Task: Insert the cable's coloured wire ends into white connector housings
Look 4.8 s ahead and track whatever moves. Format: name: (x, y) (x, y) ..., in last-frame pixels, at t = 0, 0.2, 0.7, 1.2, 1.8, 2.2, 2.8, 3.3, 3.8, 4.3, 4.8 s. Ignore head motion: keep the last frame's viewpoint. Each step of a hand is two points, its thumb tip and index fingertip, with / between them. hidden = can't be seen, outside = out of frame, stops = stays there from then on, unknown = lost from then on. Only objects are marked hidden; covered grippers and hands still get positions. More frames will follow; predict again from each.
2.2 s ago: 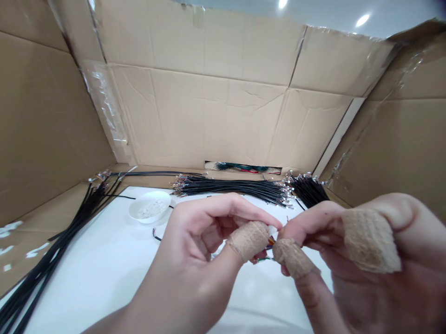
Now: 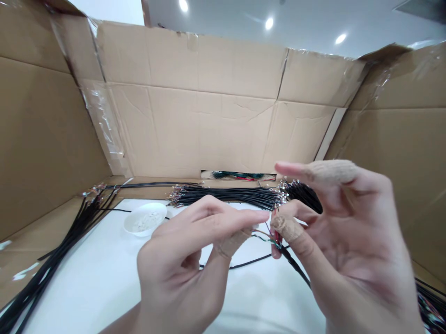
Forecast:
black cable with coloured wire ends: (289, 257) (283, 256) (265, 247) (284, 269) (274, 276) (270, 275) (268, 273) (271, 272) (253, 241) (253, 238) (257, 241)
left hand: (242, 223)/(288, 226) (239, 223)/(276, 233) (245, 228)/(280, 235) (243, 229)/(274, 225) (254, 231)/(284, 244) (257, 224)/(274, 239) (256, 229)/(276, 244) (253, 228)/(281, 245) (248, 218)/(264, 222) (249, 219)/(266, 227) (251, 221)/(268, 229)
right hand: (281, 208)/(306, 192) (275, 223)/(284, 203) (267, 229)/(288, 220) (263, 233)/(302, 235) (254, 252)/(290, 243) (254, 253)/(271, 243) (255, 250)/(272, 247) (254, 252)/(278, 248) (253, 239)/(285, 235) (266, 230)/(303, 249) (272, 235)/(309, 253)

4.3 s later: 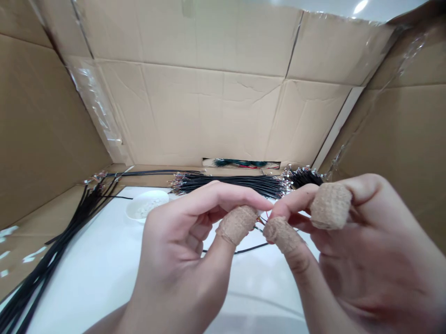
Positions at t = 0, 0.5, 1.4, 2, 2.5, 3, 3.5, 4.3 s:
black cable with coloured wire ends: (262, 227) (266, 230) (267, 232) (264, 236) (266, 238) (265, 235) (264, 229) (295, 249)
small white connector housing: (259, 212) (259, 214) (261, 215) (262, 219) (268, 221) (266, 223) (254, 207) (253, 208)
left hand: (256, 206)/(281, 215) (259, 207)/(283, 217) (262, 208)/(280, 216) (260, 212)/(284, 225) (267, 212)/(277, 204) (264, 212)/(277, 224) (254, 203)/(266, 209) (249, 202)/(272, 212)
right hand: (278, 218)/(328, 241) (284, 224)/(335, 246) (282, 222)/(336, 252) (289, 234)/(327, 245) unknown

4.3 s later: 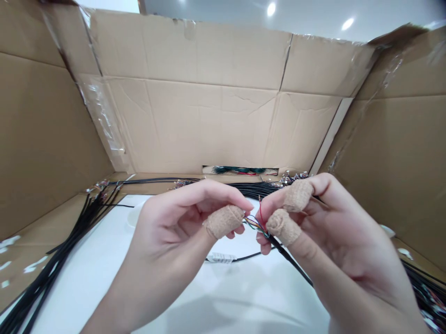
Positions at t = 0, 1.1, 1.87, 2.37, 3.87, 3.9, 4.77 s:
black cable with coloured wire ends: (280, 249) (286, 252) (290, 243) (274, 250) (277, 255) (277, 255) (280, 269)
small white connector housing: (246, 214) hidden (264, 194) (264, 191) (256, 197) (255, 197) (257, 203)
left hand: (243, 209)/(261, 217) (244, 216)/(265, 229) (258, 226)/(257, 227) (259, 220)/(216, 183) unknown
right hand: (275, 209)/(289, 228) (268, 204)/(307, 202) (278, 191)/(321, 192) (266, 193)/(290, 202) unknown

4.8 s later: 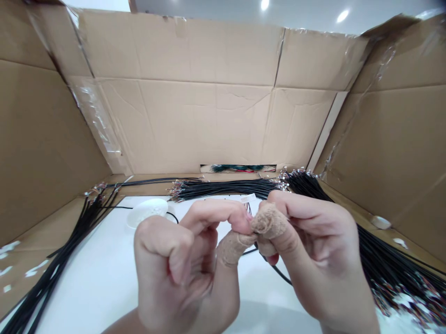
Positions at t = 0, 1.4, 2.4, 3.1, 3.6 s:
black cable with coloured wire ends: (269, 261) (278, 260) (265, 257) (274, 265) (284, 265)
small white connector housing: (248, 199) (257, 188) hidden hidden hidden
left hand: (235, 231)/(186, 284) (249, 227)/(192, 241) (245, 210)/(261, 187) (259, 219)/(274, 199) (272, 224)/(286, 207)
right hand: (242, 212)/(275, 257) (264, 191)/(280, 252) (244, 196)/(251, 202) (251, 206)/(252, 179) (257, 224)/(267, 172)

